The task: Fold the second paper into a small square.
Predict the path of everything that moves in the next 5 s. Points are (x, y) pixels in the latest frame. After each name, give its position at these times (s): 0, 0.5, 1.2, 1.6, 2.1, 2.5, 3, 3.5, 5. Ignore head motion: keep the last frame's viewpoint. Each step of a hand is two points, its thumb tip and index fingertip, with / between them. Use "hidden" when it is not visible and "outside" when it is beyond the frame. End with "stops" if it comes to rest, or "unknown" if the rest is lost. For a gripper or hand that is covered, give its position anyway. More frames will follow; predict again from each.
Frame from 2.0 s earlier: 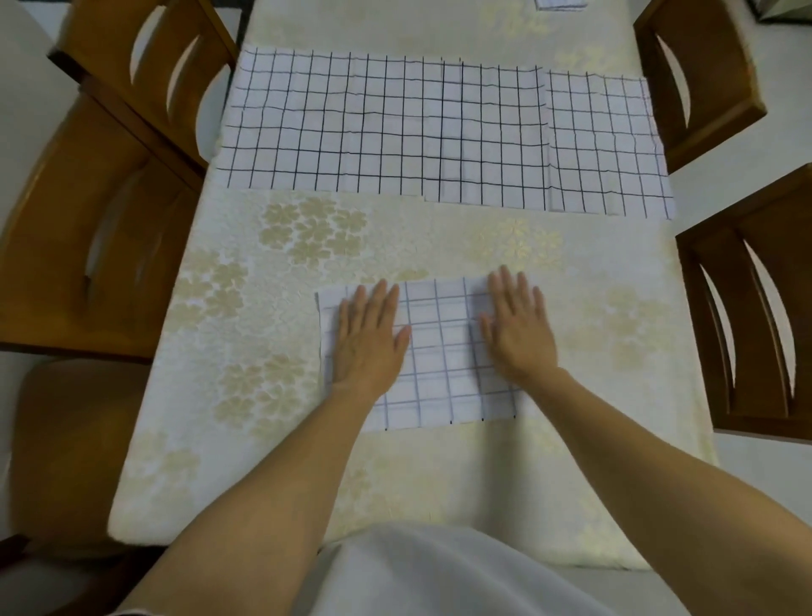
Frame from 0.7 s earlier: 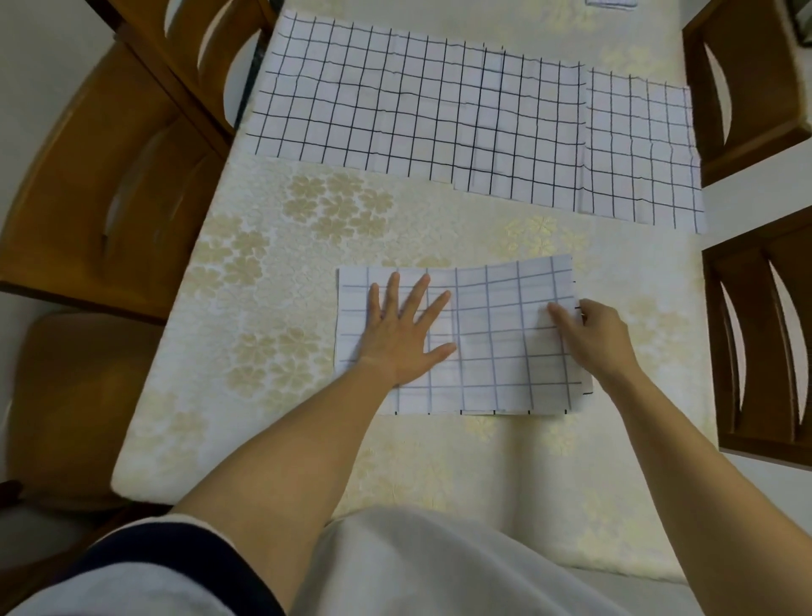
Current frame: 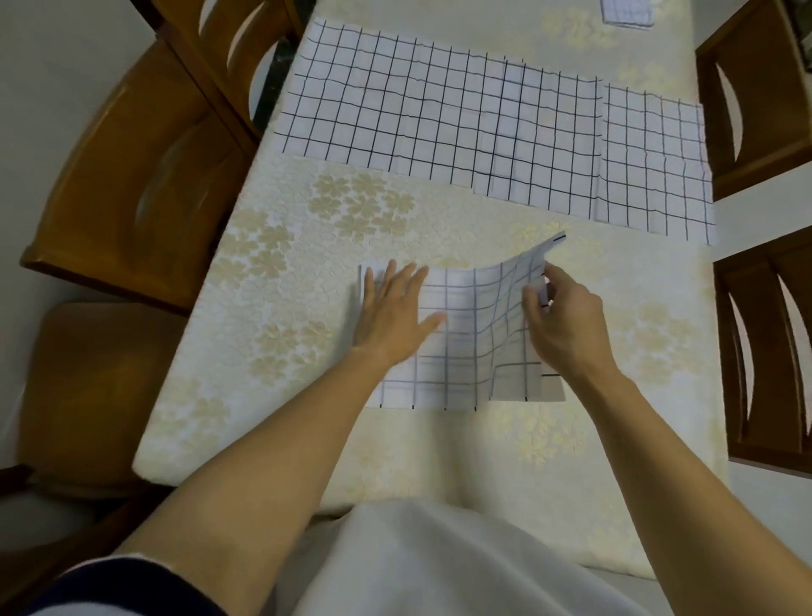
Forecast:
folded white grid-patterned paper: (464, 335) (418, 327) (409, 336) (414, 336) (411, 334) (418, 329) (418, 332) (418, 332) (479, 361)
left hand: (445, 311)/(421, 262) (405, 261)/(410, 279) (372, 302)/(361, 301) (402, 311)/(395, 280) (474, 367)/(468, 312) (481, 371)/(474, 316) (456, 319)/(441, 277) (418, 352)/(405, 259) (460, 292)/(455, 295)
right hand: (530, 285)/(534, 262) (382, 311)/(407, 263) (422, 341)/(436, 300) (452, 290)/(470, 265) (461, 267)/(464, 269) (464, 269)/(471, 264) (475, 266)/(479, 246) (447, 343)/(467, 266) (518, 307)/(515, 306)

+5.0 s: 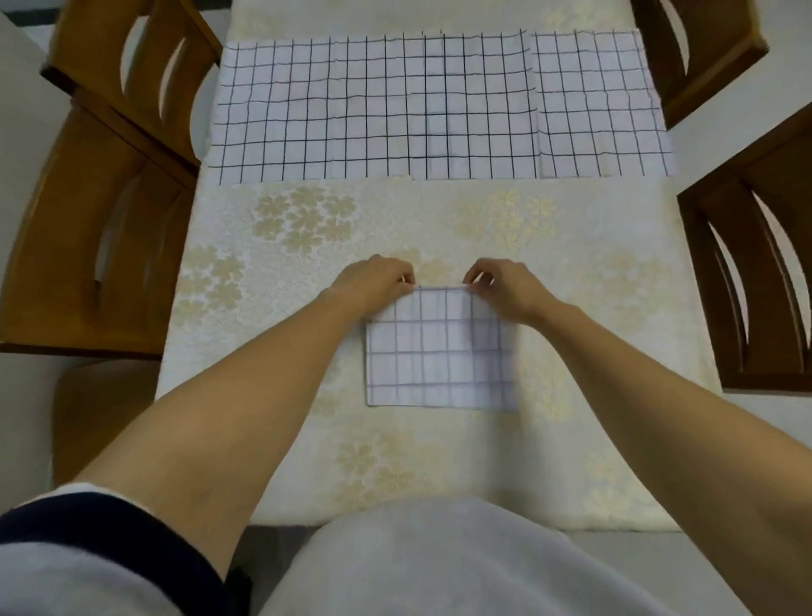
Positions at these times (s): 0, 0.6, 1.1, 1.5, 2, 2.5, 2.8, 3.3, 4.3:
folded white grid-patterned paper: (441, 348) (444, 329) (444, 328) (444, 328) (444, 328) (445, 329) (439, 327) (429, 330) (387, 334)
left hand: (411, 283)/(409, 287) (362, 283)/(359, 266) (395, 313)/(376, 277) (426, 308)/(423, 269) (384, 314)/(367, 276) (444, 328)/(420, 281) (439, 324)/(421, 281) (445, 326)/(421, 277) (374, 288)/(387, 313)
right hand: (471, 286)/(469, 285) (482, 264)/(498, 241) (468, 302)/(485, 265) (428, 305)/(437, 272) (496, 284)/(522, 250) (490, 309)/(519, 313) (495, 305)/(512, 323) (470, 306)/(484, 318) (390, 318)/(394, 300)

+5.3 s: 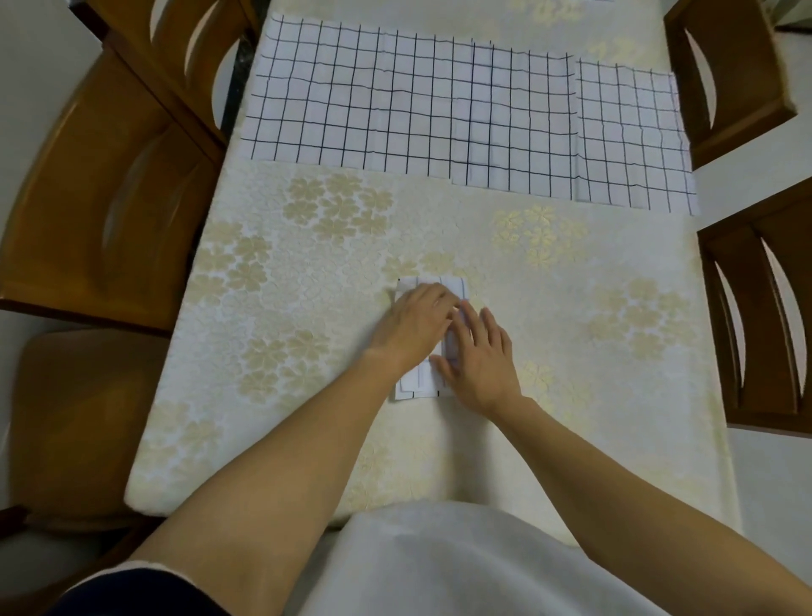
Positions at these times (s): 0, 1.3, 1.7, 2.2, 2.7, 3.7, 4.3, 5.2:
folded white grid-patterned paper: (431, 340) (456, 339) (462, 333) (463, 335) (456, 334) stops
left hand: (446, 318)/(453, 300) (448, 283)/(433, 294) (439, 279)/(418, 291) (406, 298)/(393, 289) (426, 334)/(416, 291) (401, 336)/(393, 296) (402, 327)/(397, 288) (420, 322)/(408, 285)
right hand: (433, 352)/(456, 312) (479, 316)/(485, 314) (468, 297)/(479, 307) (513, 294)/(521, 284) (466, 337)/(481, 297) (494, 323)/(513, 288) stops

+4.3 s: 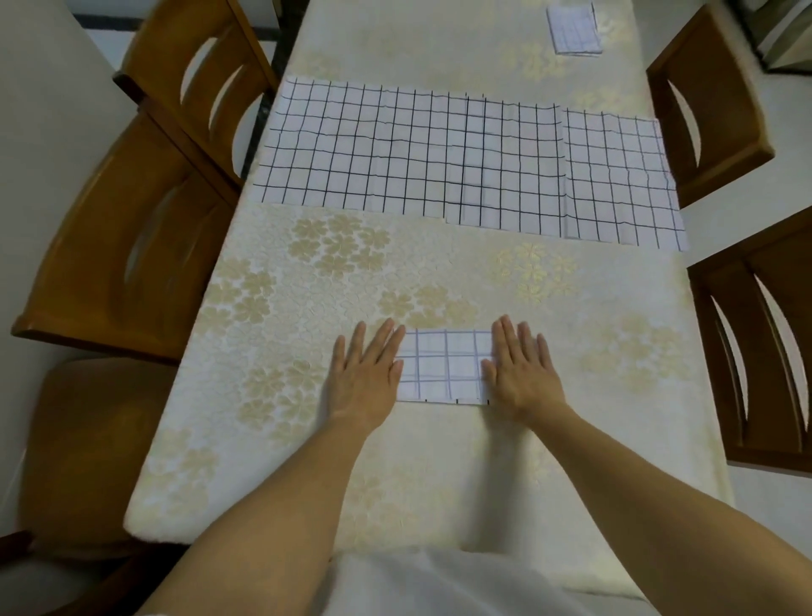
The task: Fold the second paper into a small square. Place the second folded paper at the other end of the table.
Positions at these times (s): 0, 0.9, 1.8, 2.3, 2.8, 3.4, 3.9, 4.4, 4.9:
folded white grid-patterned paper: (445, 366) (445, 366) (412, 376) (433, 503) outside outside outside outside outside
left hand: (394, 358)/(391, 321) (412, 353)/(402, 318) (366, 340)/(365, 342) (375, 471)/(374, 494) (541, 597)/(533, 599) outside outside outside outside
right hand: (489, 356)/(504, 323) (485, 355)/(501, 322) (452, 347)/(450, 351) (515, 488)/(499, 488) outside outside outside outside outside

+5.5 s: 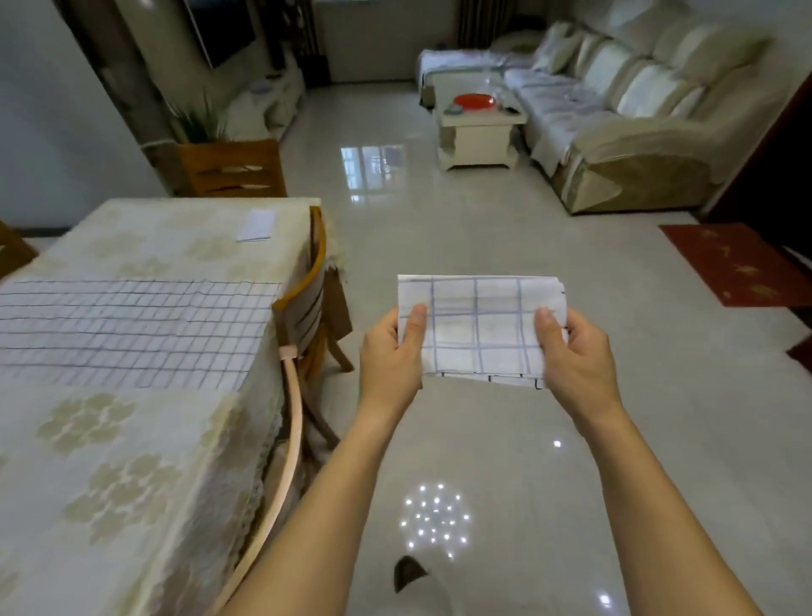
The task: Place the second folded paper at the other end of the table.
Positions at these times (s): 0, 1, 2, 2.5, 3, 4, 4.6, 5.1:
folded white grid-patterned paper: (481, 328) (427, 133) (358, 89) (340, 65) (281, 59) (184, 110) (179, 161) (211, 236)
left hand: (417, 306)/(436, 319) (392, 126)/(402, 137) (333, 85)/(340, 93) (322, 64)/(325, 68) (264, 61)/(270, 69) (189, 80)/(205, 89) (191, 128)/(197, 127) (216, 203)/(230, 209)
right hand: (541, 310)/(533, 335) (449, 126)/(446, 136) (373, 79)/(375, 91) (349, 54)/(351, 58) (287, 47)/(289, 54) (180, 83)/(186, 85) (165, 131)/(167, 131) (199, 200)/(203, 200)

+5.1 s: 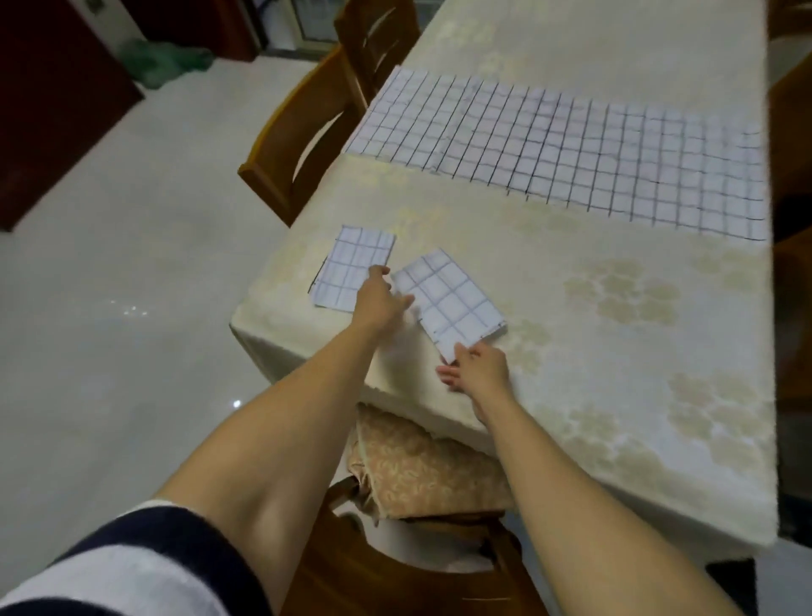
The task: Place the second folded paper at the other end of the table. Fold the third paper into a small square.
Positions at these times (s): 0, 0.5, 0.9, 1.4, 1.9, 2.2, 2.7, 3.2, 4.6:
folded white grid-patterned paper: (448, 302) (431, 309) (439, 307) (439, 307) (439, 307) hidden hidden hidden hidden
left hand: (414, 295)/(389, 273) (416, 338)/(403, 313) (338, 370)/(328, 375) outside outside outside outside outside outside
right hand: (459, 344)/(451, 353) (432, 355)/(425, 370) (433, 364)/(423, 384) (17, 295)/(37, 295) outside outside outside/(32, 4) outside outside

